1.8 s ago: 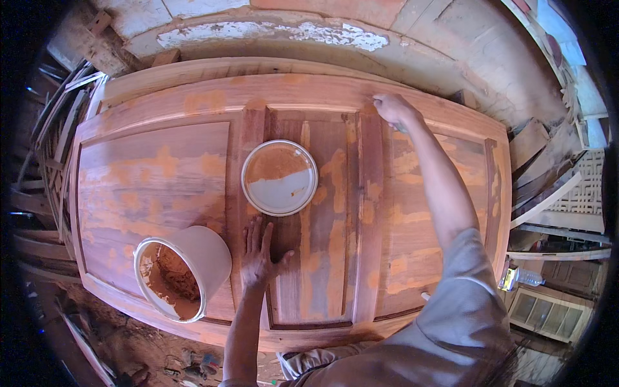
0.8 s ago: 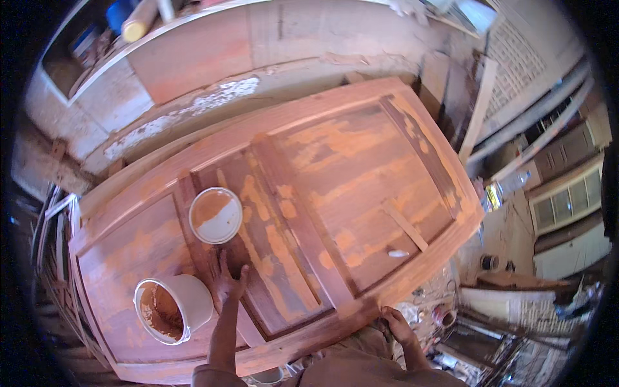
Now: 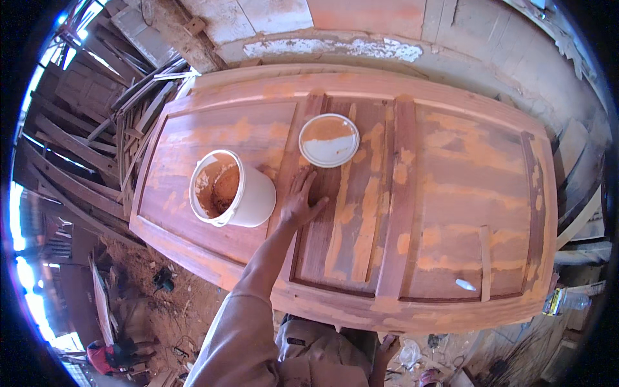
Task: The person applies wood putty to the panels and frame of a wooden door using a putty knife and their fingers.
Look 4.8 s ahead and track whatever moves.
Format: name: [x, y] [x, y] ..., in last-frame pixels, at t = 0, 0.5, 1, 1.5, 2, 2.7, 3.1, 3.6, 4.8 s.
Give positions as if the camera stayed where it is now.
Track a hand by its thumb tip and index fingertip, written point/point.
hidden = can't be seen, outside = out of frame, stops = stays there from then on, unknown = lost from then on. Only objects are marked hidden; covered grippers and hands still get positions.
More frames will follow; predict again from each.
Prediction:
metal putty knife with dark handle: [414, 352] [419, 356] [419, 334] [403, 334] [375, 313] [235, 182] [238, 168] [241, 166] [234, 181]
left hand: [324, 199]/[311, 172] [316, 236]/[305, 217] [366, 359]/[371, 348] [367, 357]/[376, 343] [320, 325]/[327, 312] [215, 256]/[215, 255] [233, 261]/[226, 257] stops
right hand: [392, 331]/[387, 336] [417, 356]/[417, 355] [416, 331]/[423, 336] [398, 331]/[402, 336] [371, 313]/[379, 314] [240, 192]/[240, 177] [236, 174]/[242, 169] [236, 169]/[245, 167] [239, 186]/[242, 197]

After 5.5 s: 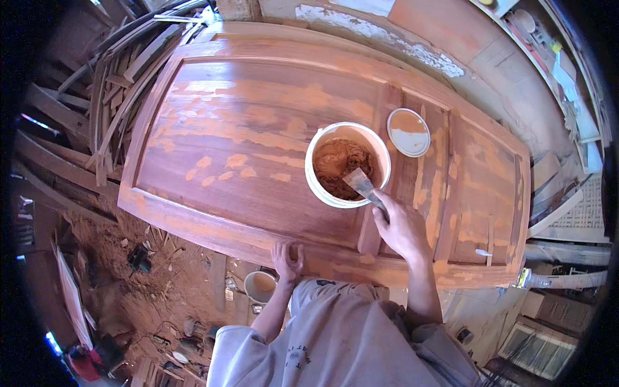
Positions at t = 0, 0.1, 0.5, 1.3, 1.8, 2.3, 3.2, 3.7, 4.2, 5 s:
metal putty knife with dark handle: [371, 195] [372, 193] [370, 180] [384, 181] [390, 190] [409, 236] [436, 311] [434, 280] [432, 286] [444, 297]
left hand: [301, 247]/[293, 243] [301, 247]/[293, 243] [300, 246]/[293, 243] [300, 244]/[293, 242] [298, 245]/[292, 243] [288, 242]/[284, 240] [353, 243]/[350, 239] [370, 255]/[368, 249] [345, 258]/[341, 255] [351, 254]/[344, 251]
right hand: [379, 208]/[378, 191] [384, 206]/[385, 196] [389, 192]/[387, 190] [395, 192]/[392, 177] [394, 197]/[383, 191] [408, 250]/[403, 244] [443, 310]/[440, 301] [430, 287]/[436, 274] [428, 287]/[435, 273] [442, 295]/[442, 282]

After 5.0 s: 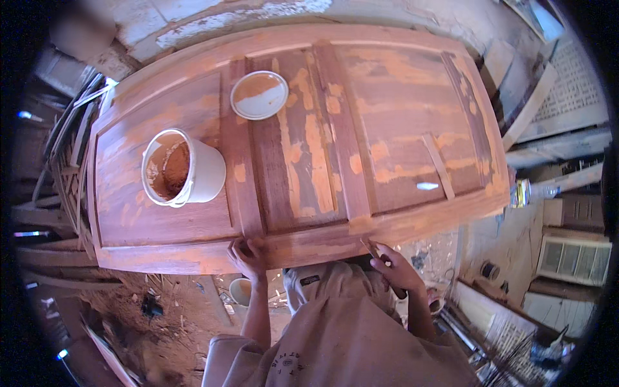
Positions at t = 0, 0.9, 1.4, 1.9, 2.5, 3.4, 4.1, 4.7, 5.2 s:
metal putty knife with dark handle: [381, 261] [354, 189] [339, 196] [348, 191] [411, 183] [392, 178] [278, 283] [232, 294] [210, 273]
left hand: [250, 241]/[242, 240] [253, 210]/[244, 202] [258, 164]/[248, 156] [262, 162]/[252, 148] [261, 160]/[248, 151] [266, 151]/[252, 141] [234, 280]/[226, 264] [166, 290]/[176, 285] [151, 275]/[167, 269]
right hand: [373, 261]/[373, 243] [353, 194]/[356, 186] [340, 186]/[340, 184] [360, 178]/[350, 179] [428, 176]/[415, 173] [401, 157]/[390, 158] [277, 267]/[273, 269] [225, 284]/[225, 275] [207, 279]/[210, 266]

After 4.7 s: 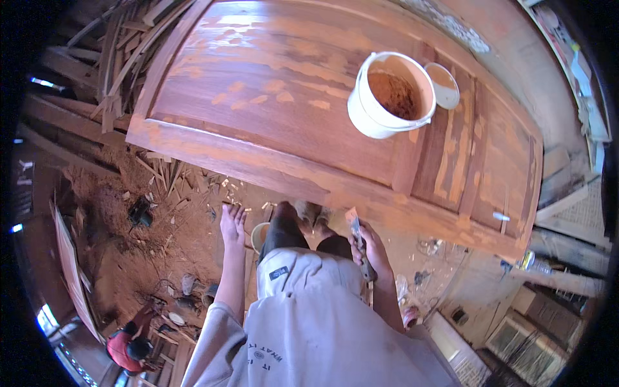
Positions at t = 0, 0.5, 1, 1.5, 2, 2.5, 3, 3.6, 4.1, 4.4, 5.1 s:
metal putty knife with dark handle: [360, 240] [329, 209] [326, 213] [312, 200] [302, 201] [291, 200] [347, 209] [298, 214] [291, 209] [286, 204] [273, 200]
left hand: [221, 207]/[231, 205] [205, 181]/[225, 182] [199, 171]/[223, 173] [200, 169]/[221, 173] [202, 166]/[221, 172] [205, 168]/[224, 174] [205, 170]/[226, 175] [193, 168]/[212, 173] [191, 166]/[213, 175] [188, 162]/[207, 171] [188, 160]/[206, 171]
right hand: [362, 227]/[353, 217] [322, 214]/[332, 201] [319, 213]/[329, 203] [304, 206]/[316, 196] [293, 203]/[304, 193] [286, 205]/[296, 190] [344, 212]/[349, 206] [295, 214]/[305, 201] [286, 209]/[298, 195] [280, 206]/[292, 193] [266, 203]/[277, 190]

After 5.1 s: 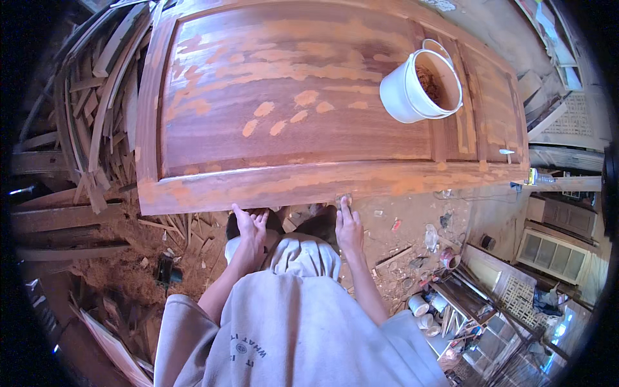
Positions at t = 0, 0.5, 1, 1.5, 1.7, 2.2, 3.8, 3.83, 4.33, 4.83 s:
metal putty knife with dark handle: [344, 208] [345, 201] [399, 198] [345, 198] [341, 197] [337, 201] [303, 213] [305, 213] [316, 205] [303, 196]
right hand: [339, 214]/[344, 198] [345, 211]/[344, 196] [396, 203]/[394, 195] [342, 204]/[347, 187] [337, 203]/[343, 187] [330, 207]/[336, 190] [299, 222]/[300, 202] [301, 222]/[301, 203] [315, 214]/[313, 197] [304, 201]/[303, 191]

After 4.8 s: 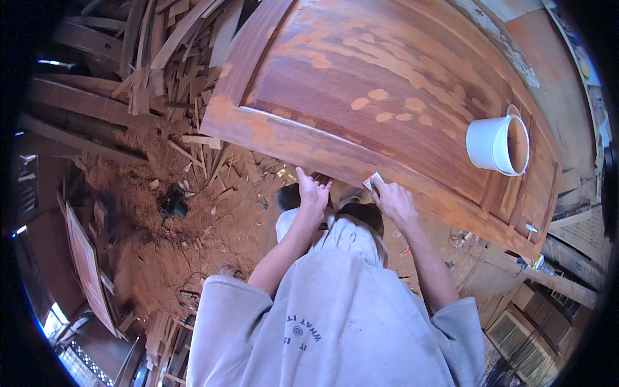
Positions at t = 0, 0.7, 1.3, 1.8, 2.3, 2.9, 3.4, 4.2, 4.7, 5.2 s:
metal putty knife with dark handle: [377, 187] [389, 237] [350, 205] [290, 163] [295, 173] [313, 164] [339, 244] [370, 287] [393, 296] [486, 276]
left hand: [296, 166]/[318, 167] [287, 156]/[296, 159] [247, 161]/[270, 160] [240, 144]/[269, 155] [241, 142]/[268, 157] [241, 144]/[270, 157] [243, 145]/[267, 156] [381, 204]/[377, 216] [439, 211]/[437, 220] [506, 170]/[500, 168]
right hand: [376, 192]/[378, 183] [388, 217]/[388, 206] [344, 200]/[353, 180] [281, 173]/[292, 157] [290, 180]/[301, 163] [310, 171]/[313, 160] [353, 237]/[342, 228] [389, 292]/[386, 285] [400, 302]/[395, 294] [492, 281]/[488, 272]

